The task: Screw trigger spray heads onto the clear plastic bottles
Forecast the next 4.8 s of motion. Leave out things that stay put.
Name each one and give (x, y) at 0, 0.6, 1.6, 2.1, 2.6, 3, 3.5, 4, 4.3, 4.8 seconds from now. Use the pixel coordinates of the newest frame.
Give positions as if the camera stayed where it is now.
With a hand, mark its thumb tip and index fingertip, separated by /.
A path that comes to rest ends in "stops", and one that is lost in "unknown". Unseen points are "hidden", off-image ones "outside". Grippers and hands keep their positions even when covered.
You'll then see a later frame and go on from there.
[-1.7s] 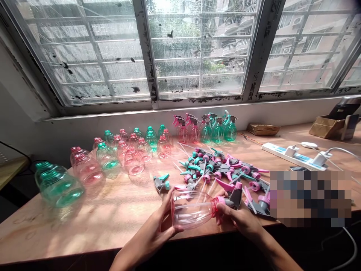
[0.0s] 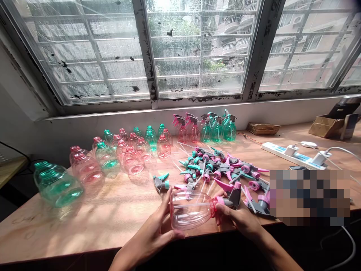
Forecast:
right hand: (216, 203)/(216, 202) (217, 203)/(216, 204) (216, 205)/(215, 208) (215, 205)/(215, 213) (213, 206)/(216, 219) (214, 206)/(213, 213) (215, 205)/(215, 209) (215, 204)/(213, 209) (215, 203)/(214, 206) (216, 204)/(214, 203)

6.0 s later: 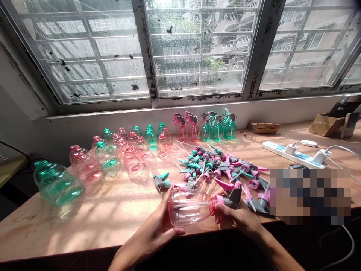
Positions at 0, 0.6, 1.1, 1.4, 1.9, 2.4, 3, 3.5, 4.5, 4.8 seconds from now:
right hand: (216, 203)/(215, 202) (217, 203)/(214, 200) (216, 204)/(214, 210) (215, 204)/(215, 215) (215, 205)/(216, 217) (216, 204)/(214, 214) (215, 202)/(214, 212) (216, 203)/(215, 216) (216, 204)/(215, 219) (216, 203)/(213, 216)

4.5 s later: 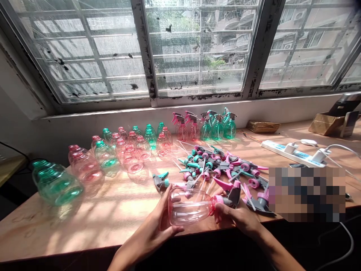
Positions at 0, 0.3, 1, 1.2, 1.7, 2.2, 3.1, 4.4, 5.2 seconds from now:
right hand: (216, 203)/(215, 218) (216, 203)/(213, 215) (215, 202)/(213, 212) (216, 201)/(214, 209) (216, 200)/(215, 206) (215, 203)/(214, 203) (214, 201)/(215, 214) (216, 201)/(214, 200) (216, 201)/(214, 201)

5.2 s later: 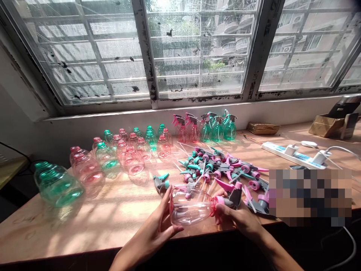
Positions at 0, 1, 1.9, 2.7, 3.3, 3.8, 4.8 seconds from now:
left hand: (180, 225)/(170, 185) (179, 230)/(173, 188) (175, 227)/(169, 189) (178, 231)/(174, 189) (178, 232)/(172, 189) (176, 228)/(170, 189) (178, 229)/(171, 189)
right hand: (216, 203)/(215, 203) (216, 202)/(216, 209) (216, 203)/(215, 219) (216, 203)/(214, 219) (215, 203)/(215, 205) (215, 203)/(213, 204) (214, 202)/(212, 201)

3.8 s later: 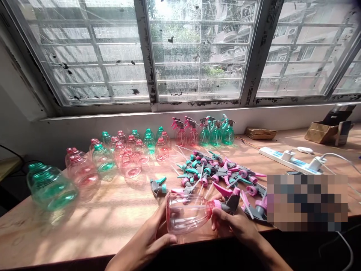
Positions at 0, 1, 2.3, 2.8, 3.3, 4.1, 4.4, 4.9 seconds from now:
right hand: (213, 208)/(210, 210) (212, 208)/(209, 207) (213, 205)/(210, 216) (213, 205)/(210, 204) (213, 206)/(210, 207) (213, 206)/(209, 208) (212, 205)/(212, 217) (212, 207)/(212, 213)

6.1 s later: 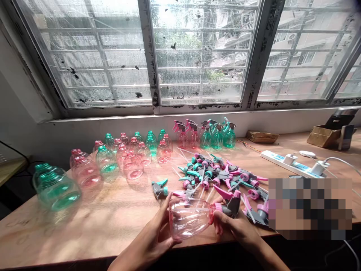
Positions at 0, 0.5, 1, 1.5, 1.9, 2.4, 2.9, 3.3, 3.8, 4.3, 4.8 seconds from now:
left hand: (176, 241)/(170, 194) (173, 236)/(168, 196) (175, 236)/(170, 195) (176, 238)/(171, 195) (177, 236)/(170, 194) (175, 235)/(170, 194) (174, 236)/(171, 194) (175, 239)/(170, 195) (176, 239)/(169, 195) (175, 233)/(169, 195) (175, 238)/(169, 197)
right hand: (215, 211)/(214, 212) (212, 212)/(216, 226) (213, 212)/(217, 226) (212, 213)/(217, 228) (214, 213)/(215, 225) (213, 212)/(216, 227) (213, 212)/(215, 220) (214, 212)/(211, 212) (213, 212)/(213, 218) (213, 212)/(211, 215) (213, 212)/(214, 219)

